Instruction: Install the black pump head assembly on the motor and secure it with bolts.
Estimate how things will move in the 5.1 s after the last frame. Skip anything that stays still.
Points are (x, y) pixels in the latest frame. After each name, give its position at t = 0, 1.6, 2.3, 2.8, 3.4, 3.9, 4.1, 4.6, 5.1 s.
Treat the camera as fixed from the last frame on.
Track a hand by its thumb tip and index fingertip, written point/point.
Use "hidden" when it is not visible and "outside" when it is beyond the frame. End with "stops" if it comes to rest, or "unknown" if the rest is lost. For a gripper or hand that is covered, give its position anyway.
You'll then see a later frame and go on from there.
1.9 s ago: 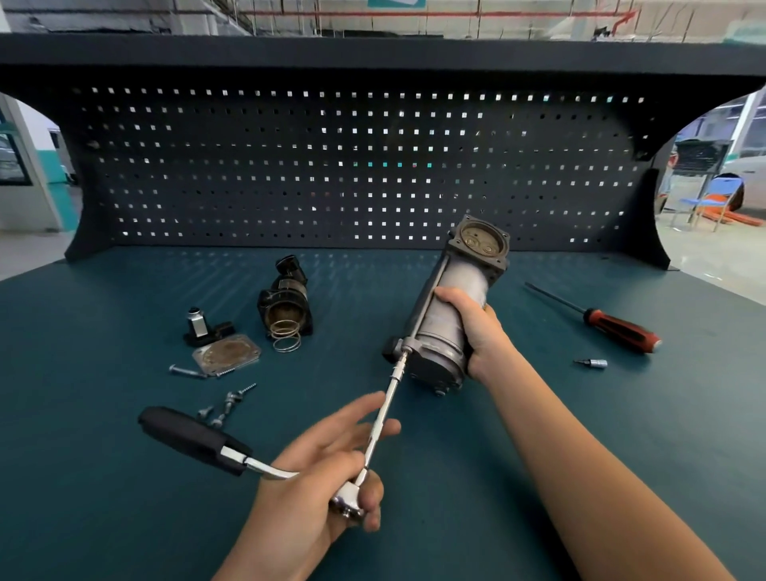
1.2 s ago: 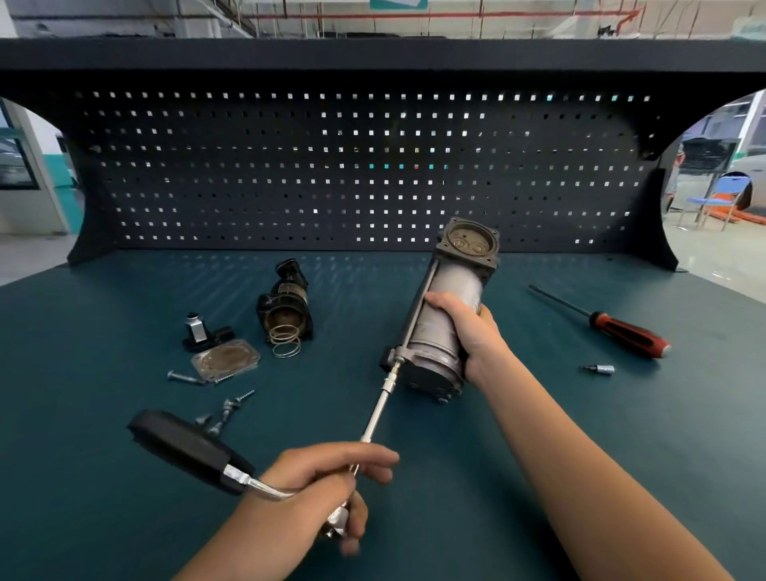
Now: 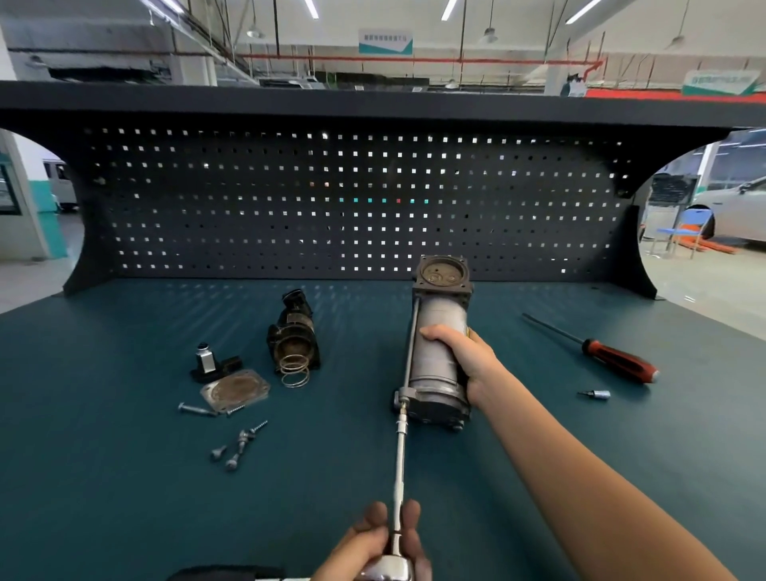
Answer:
silver cylindrical motor with yellow label: (438, 344) (433, 330) (434, 330) (425, 342) (435, 348) (416, 339) (417, 339) (408, 333) (407, 336)
black-handled ratchet wrench with extension: (390, 565) hidden hidden hidden (59, 480) stops
small silver socket bit: (402, 419) hidden hidden hidden (137, 416) stops
right hand: (416, 332)/(431, 330) (428, 307)/(457, 317) (427, 310)/(436, 329) (418, 323)/(455, 343) (503, 322)/(493, 329) (461, 304)/(453, 312) (460, 302)/(455, 298) (461, 294)/(453, 330) (460, 295)/(464, 323)

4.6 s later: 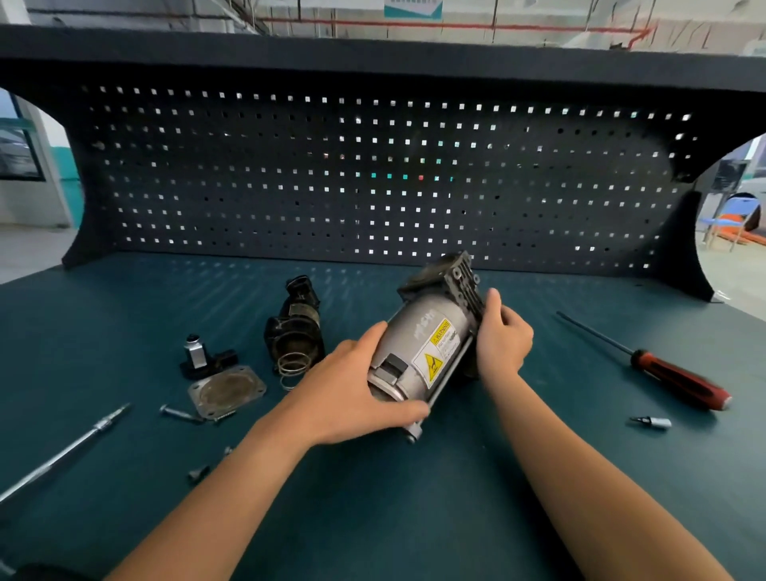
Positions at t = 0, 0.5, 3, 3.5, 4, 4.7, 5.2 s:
silver cylindrical motor with yellow label: (429, 339) (428, 343) (411, 407) stops
black-handled ratchet wrench with extension: (5, 497) (5, 497) (5, 497) outside outside outside outside
small silver socket bit: (111, 418) (111, 418) (111, 418) (251, 425) (388, 432) (408, 407) (409, 406)
left hand: (426, 412)/(393, 313) (427, 439)/(394, 317) outside/(103, 559) unknown
right hand: (492, 291)/(481, 334) (490, 292)/(495, 326) (407, 407)/(408, 373) (398, 425)/(401, 399) (384, 449)/(356, 457) (406, 412)/(385, 419) (406, 408)/(388, 416)

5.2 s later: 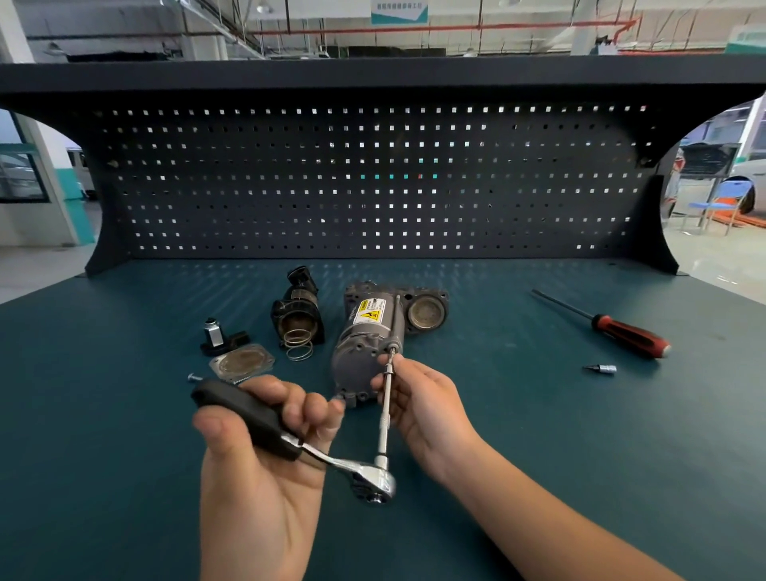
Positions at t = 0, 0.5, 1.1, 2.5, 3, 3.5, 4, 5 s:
black-handled ratchet wrench with extension: (371, 480) (382, 487) (375, 474) (393, 454) (400, 467) (385, 472) (348, 477) (379, 474)
left hand: (194, 467)/(278, 402) (317, 390)/(367, 372) (401, 368)/(384, 398) (440, 348)/(429, 385) (449, 349)/(433, 385) (412, 366)/(398, 400) (153, 392)/(216, 420) (251, 395)/(297, 358)
right hand: (387, 356)/(372, 362) (387, 357)/(370, 362) (401, 355)/(378, 361) (392, 359)/(393, 382) (392, 359)/(393, 383) (394, 351)/(369, 374) (381, 352)/(355, 370) (382, 354)/(368, 369)

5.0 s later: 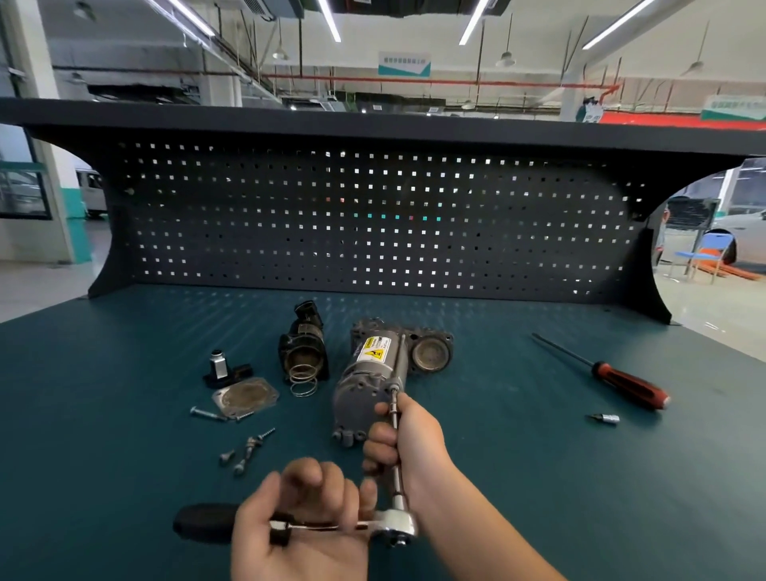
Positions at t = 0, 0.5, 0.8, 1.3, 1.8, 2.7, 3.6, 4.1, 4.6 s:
black-handled ratchet wrench with extension: (393, 525) (390, 530) (410, 533) (417, 538) (408, 521) (398, 512) (381, 504) (338, 497) (195, 523)
small silver socket bit: (394, 398) (406, 397) (413, 396) (419, 401) (411, 394) (415, 400) (406, 393) (390, 391) (220, 393)
left hand: (267, 435)/(315, 400) (277, 392)/(291, 407) unknown
right hand: (392, 396)/(379, 411) (389, 393)/(384, 413) (380, 406)/(395, 420) (382, 428)/(380, 412) (371, 407)/(378, 413) (360, 420)/(398, 343) (359, 414)/(388, 352) (355, 414)/(381, 350) (374, 401)/(408, 337)

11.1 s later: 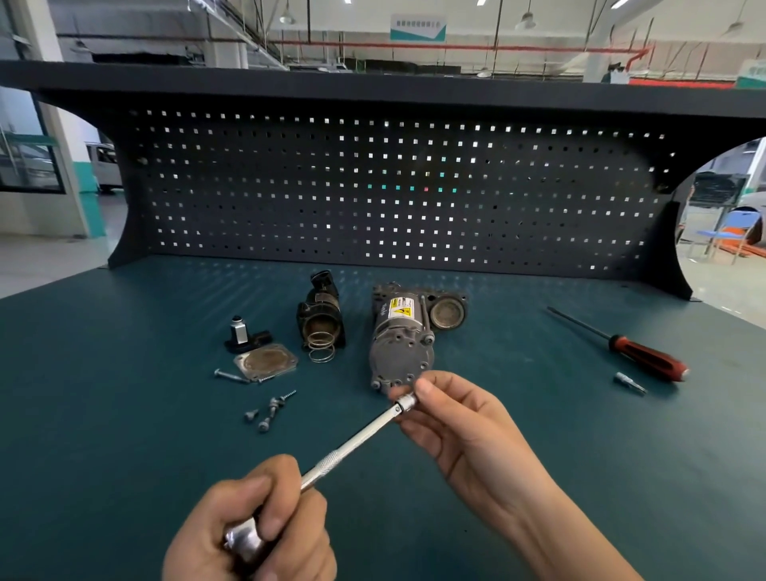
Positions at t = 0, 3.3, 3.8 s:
small silver socket bit: (409, 400) (451, 412) (449, 413)
right hand: (414, 387)/(407, 393) (482, 424)/(439, 391) (464, 392)/(442, 414)

